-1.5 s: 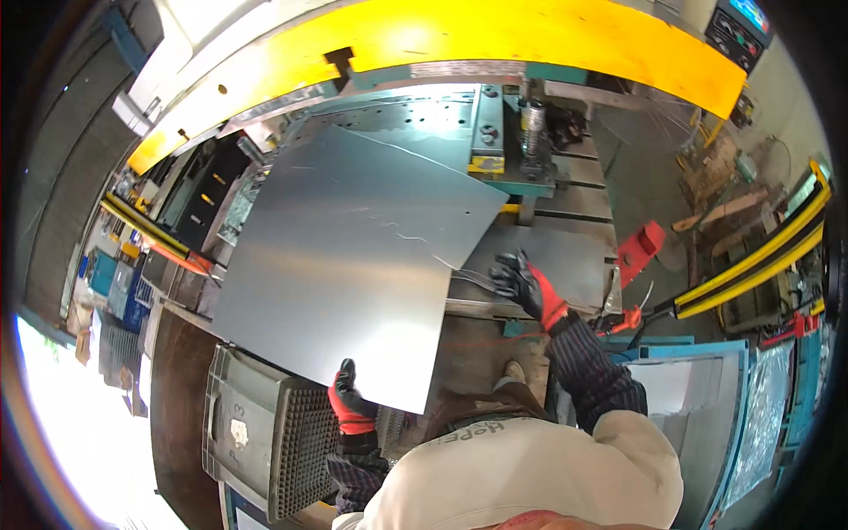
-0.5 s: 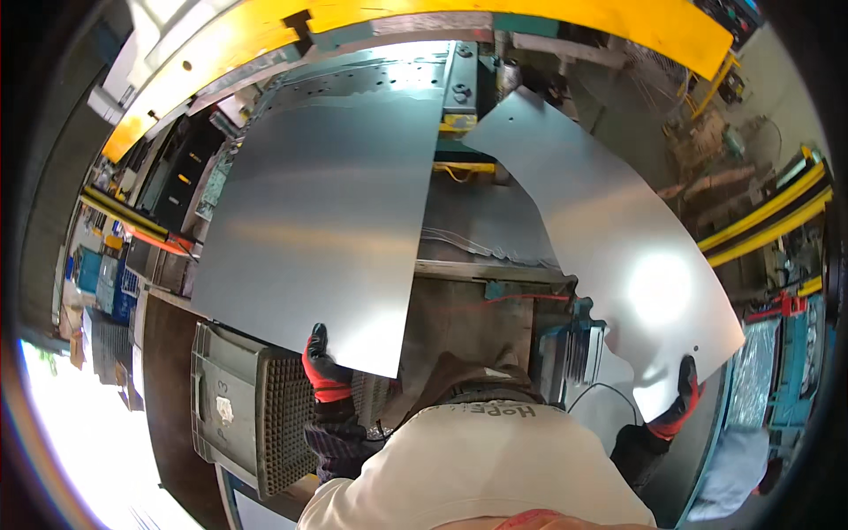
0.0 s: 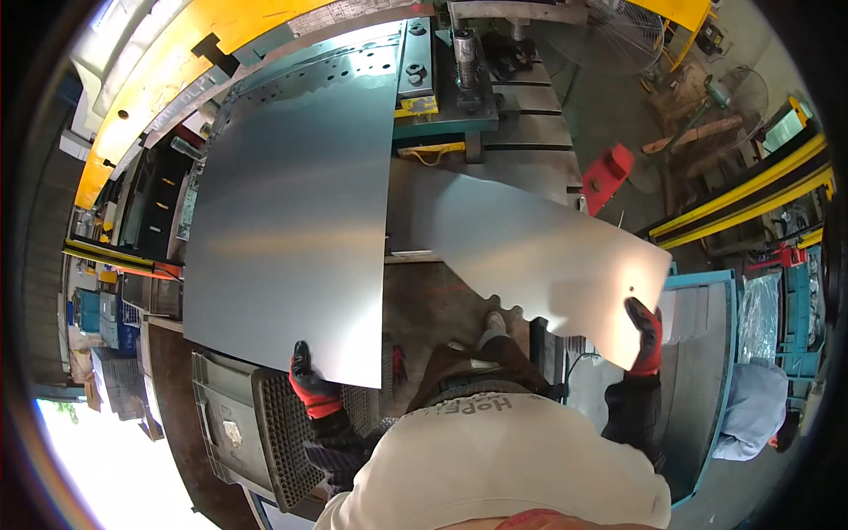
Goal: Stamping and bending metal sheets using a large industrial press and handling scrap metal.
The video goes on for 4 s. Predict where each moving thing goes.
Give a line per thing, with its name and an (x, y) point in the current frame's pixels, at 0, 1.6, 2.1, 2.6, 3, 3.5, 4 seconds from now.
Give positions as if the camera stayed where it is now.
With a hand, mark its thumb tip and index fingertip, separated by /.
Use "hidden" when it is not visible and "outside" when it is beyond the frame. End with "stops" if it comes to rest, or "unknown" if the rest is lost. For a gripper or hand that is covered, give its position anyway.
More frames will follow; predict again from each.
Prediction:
large rectangular metal sheet: (294, 225) (286, 220) (280, 176) (282, 160) (290, 152) (286, 157) (276, 164)
contoured stamped metal piece: (543, 258) (495, 197) stops
left hand: (300, 348)/(309, 336) (314, 325)/(323, 317) (318, 253)/(307, 240) (320, 233)/(315, 215) (317, 218)/(323, 208) (300, 231)/(304, 223) (308, 228)/(306, 217)
right hand: (642, 314)/(632, 299) (405, 278)/(397, 275) (406, 181)/(393, 181) (412, 202)/(408, 211) (420, 191)/(417, 200) (402, 215)/(400, 215) (414, 211)/(410, 217)

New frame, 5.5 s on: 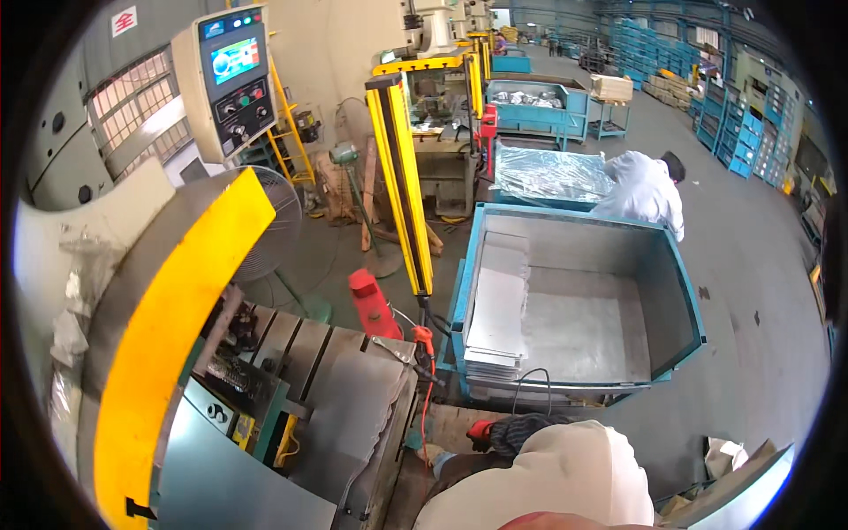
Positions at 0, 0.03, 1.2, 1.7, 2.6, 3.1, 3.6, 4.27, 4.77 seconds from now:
large rectangular metal sheet: (225, 488) (225, 488) outside outside outside outside outside outside outside
contoured stamped metal piece: hidden hidden (179, 478) (179, 478) (179, 478) (179, 478) (179, 478) (185, 489) (225, 505)
long metal locking pliers: (403, 358) (403, 358) (403, 358) (390, 349) (216, 450) (203, 472) (214, 455) (243, 474) (312, 494)
right hand: (477, 451)/(478, 445) (476, 450)/(477, 445) (436, 379)/(439, 362) (422, 361)/(415, 363) (258, 436)/(259, 427) (263, 449)/(260, 446) (260, 440)/(259, 434) (303, 447)/(300, 443) (405, 440)/(407, 437)

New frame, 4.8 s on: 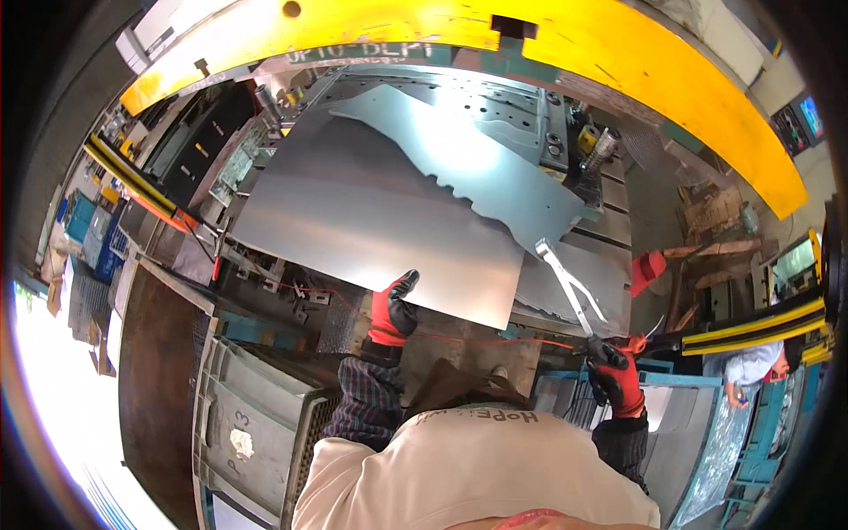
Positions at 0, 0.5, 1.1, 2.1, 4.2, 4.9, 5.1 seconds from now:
large rectangular metal sheet: (371, 225) (397, 223) (377, 229) (390, 213) (415, 203) (401, 180) (405, 160)
contoured stamped metal piece: (470, 162) (493, 184) (493, 184) (566, 234) (572, 279) stops
long metal locking pliers: (570, 289) (628, 336) (612, 319) hidden (625, 318) stops
left hand: (409, 300)/(413, 277) (385, 273)/(400, 266) (387, 290)/(390, 277) (403, 292)/(412, 279) (424, 387)/(434, 370) (388, 261)/(389, 262) (400, 229)/(398, 234)
right hand: (597, 362)/(595, 361) (613, 363)/(609, 359) (608, 339)/(615, 341) (634, 334)/(627, 315) (602, 316)/(601, 307) (499, 287)/(497, 286) (507, 265)/(507, 264)

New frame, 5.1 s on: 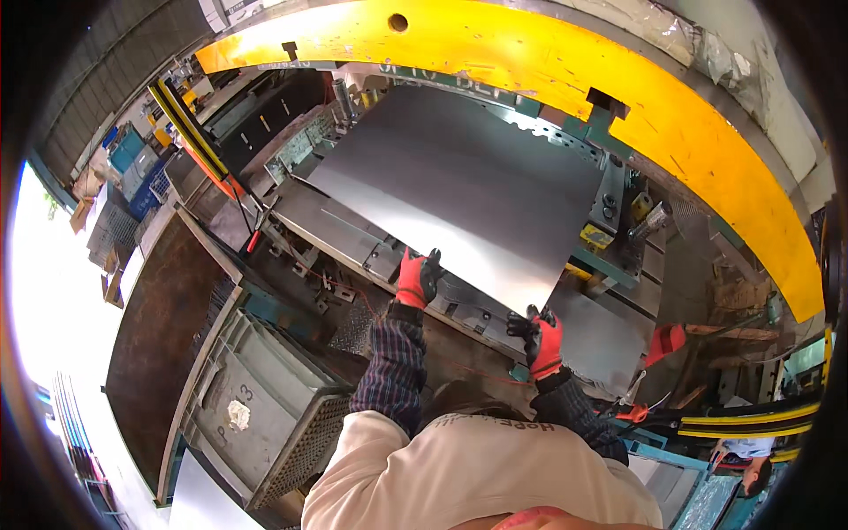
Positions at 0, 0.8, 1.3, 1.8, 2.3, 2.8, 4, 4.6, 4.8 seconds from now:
large rectangular metal sheet: (464, 192) (487, 168) (478, 170) (479, 174) (485, 177) (485, 177) (480, 179) (429, 219) (478, 222)
long metal locking pliers: (632, 390) (632, 390) (632, 390) (632, 390) (632, 390) (632, 390) (632, 390) (618, 377) (632, 409)
left hand: (444, 256)/(440, 261) (470, 199)/(477, 203) (473, 202)/(474, 204) (462, 206)/(467, 208) (475, 252)/(484, 257) (466, 370)/(466, 365) (483, 215)/(489, 204) (421, 238)/(429, 232) (471, 243)/(474, 247)
right hand: (537, 315)/(536, 313) (577, 265)/(571, 264) (581, 266)/(571, 269) (593, 335)/(573, 328) (538, 446)/(522, 445) (537, 427)/(525, 429) (522, 451)/(515, 450) (585, 401)/(590, 403) (581, 424)/(583, 424)

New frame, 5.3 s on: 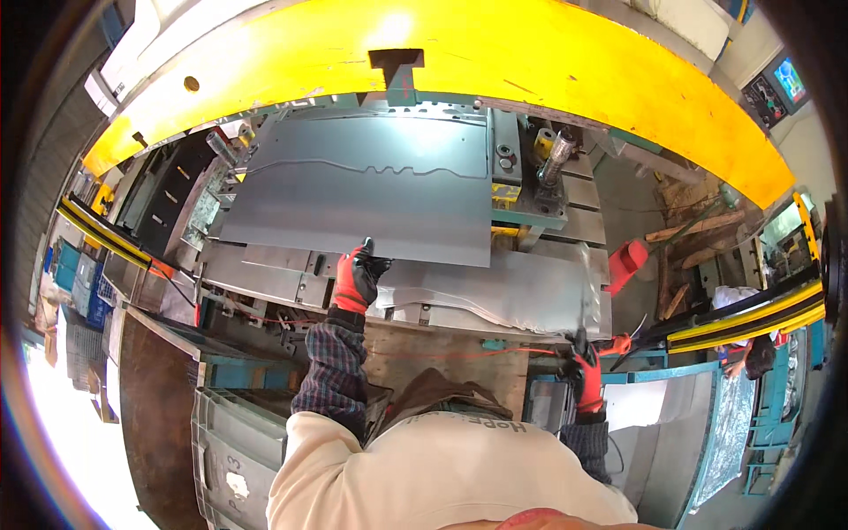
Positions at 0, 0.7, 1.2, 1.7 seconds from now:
large rectangular metal sheet: (360, 215) (361, 214) (279, 220) (298, 218)
contoured stamped metal piece: (378, 143) (372, 140) (375, 203) (389, 212)
long metal locking pliers: (584, 302) (491, 206) (477, 316) (607, 304)
left hand: (364, 243)/(373, 248) (373, 240)/(381, 242) (329, 256)/(354, 255) (332, 254)/(342, 245)
right hand: (578, 353)/(577, 339) (515, 260)/(517, 261) (529, 382)/(527, 365) (582, 354)/(578, 347)

